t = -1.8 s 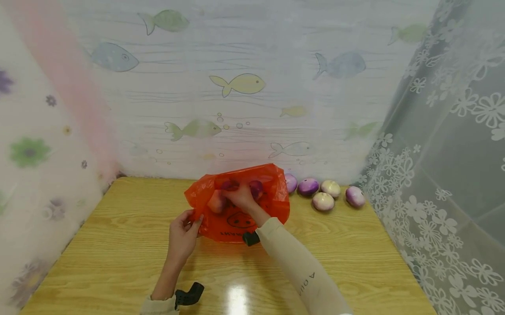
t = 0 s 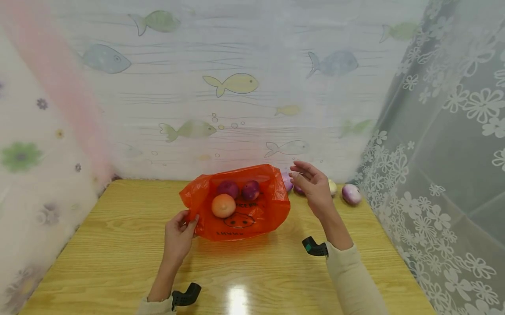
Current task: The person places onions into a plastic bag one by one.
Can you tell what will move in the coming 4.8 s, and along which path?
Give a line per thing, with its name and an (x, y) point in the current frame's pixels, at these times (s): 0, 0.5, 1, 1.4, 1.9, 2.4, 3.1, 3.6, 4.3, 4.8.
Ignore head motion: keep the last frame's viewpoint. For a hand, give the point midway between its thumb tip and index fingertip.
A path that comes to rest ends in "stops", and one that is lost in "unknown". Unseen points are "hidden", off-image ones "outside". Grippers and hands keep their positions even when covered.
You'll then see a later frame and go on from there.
white onion with purple tinge: (319, 200) (319, 200) (319, 200) (319, 200) (319, 200) (320, 201) (318, 202) (313, 200) (308, 195) (305, 196)
right hand: (291, 169) (315, 188) (325, 200) (327, 200) (324, 199) (322, 200) (318, 200) (313, 199) (312, 194) (309, 195)

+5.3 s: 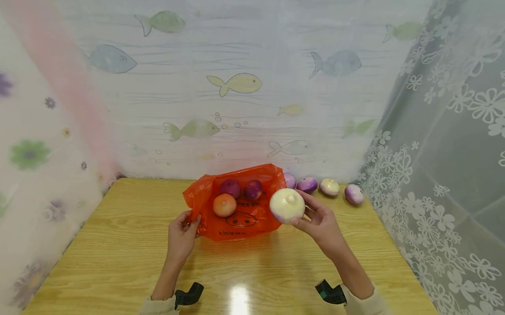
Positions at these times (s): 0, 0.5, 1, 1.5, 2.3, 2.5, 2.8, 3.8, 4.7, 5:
white onion with purple tinge: (287, 206) (257, 218) (236, 211) (226, 198) (223, 188) (222, 186) (222, 186) (216, 187) stops
right hand: (291, 205) (259, 215) (239, 207) (226, 193) (220, 186) (220, 184) (221, 184) (224, 186) (260, 185) (286, 185)

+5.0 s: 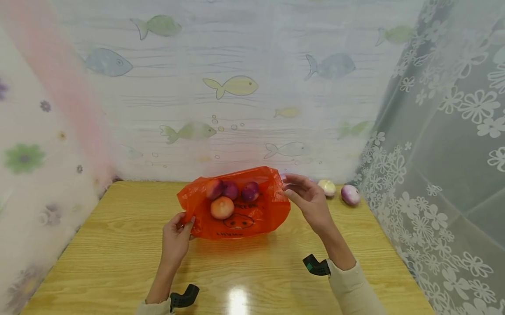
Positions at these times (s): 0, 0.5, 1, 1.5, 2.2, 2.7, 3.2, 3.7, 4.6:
pale purple onion: (350, 195) (350, 195) (350, 195) (350, 195) (350, 195) (350, 194) (350, 195) (350, 196) (339, 202)
right hand: (283, 186) (310, 202) (333, 212) (346, 207) (359, 200) (353, 196) (350, 195) (349, 197) (339, 201)

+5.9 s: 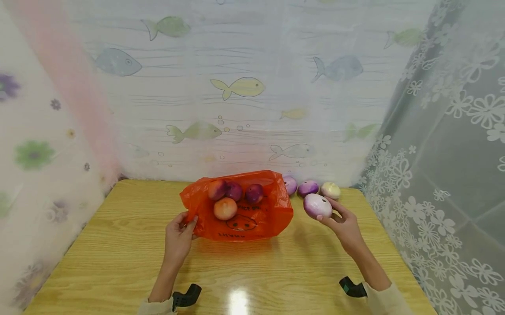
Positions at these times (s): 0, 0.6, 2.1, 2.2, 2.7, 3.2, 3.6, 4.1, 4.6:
pale purple onion: (317, 207) (293, 214) (229, 208) (229, 205) (234, 189) (240, 184) (244, 183) stops
right hand: (319, 207) (295, 213) (230, 205) (230, 202) (231, 188) (236, 180) (239, 180) (241, 177) (243, 180)

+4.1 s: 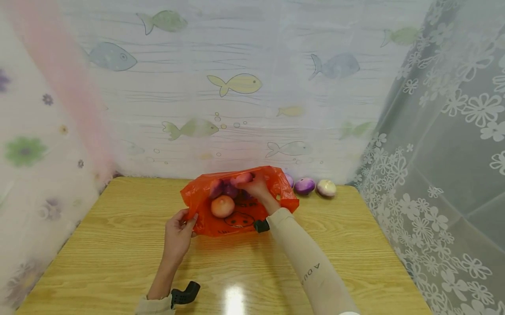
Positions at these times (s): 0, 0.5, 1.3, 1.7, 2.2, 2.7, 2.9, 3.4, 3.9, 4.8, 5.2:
pale purple onion: (242, 180) (243, 180) (249, 215) stops
right hand: (238, 175) (241, 177) (240, 188) (242, 190) (284, 178) (307, 188) (313, 193) (323, 201) (331, 195) (328, 190) (323, 187)

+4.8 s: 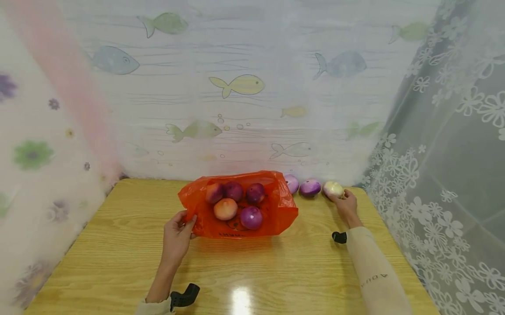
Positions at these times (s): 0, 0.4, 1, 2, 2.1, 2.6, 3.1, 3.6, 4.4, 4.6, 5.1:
cream white onion: (333, 190) (333, 189) (333, 190) (326, 195) (325, 195) (320, 198) (315, 201) (313, 204) (250, 220) (240, 217) (231, 205)
right hand: (335, 192) (330, 189) (330, 189) (326, 193) (325, 194) (321, 198) (317, 200) (315, 202) (253, 216) (243, 212) (232, 201)

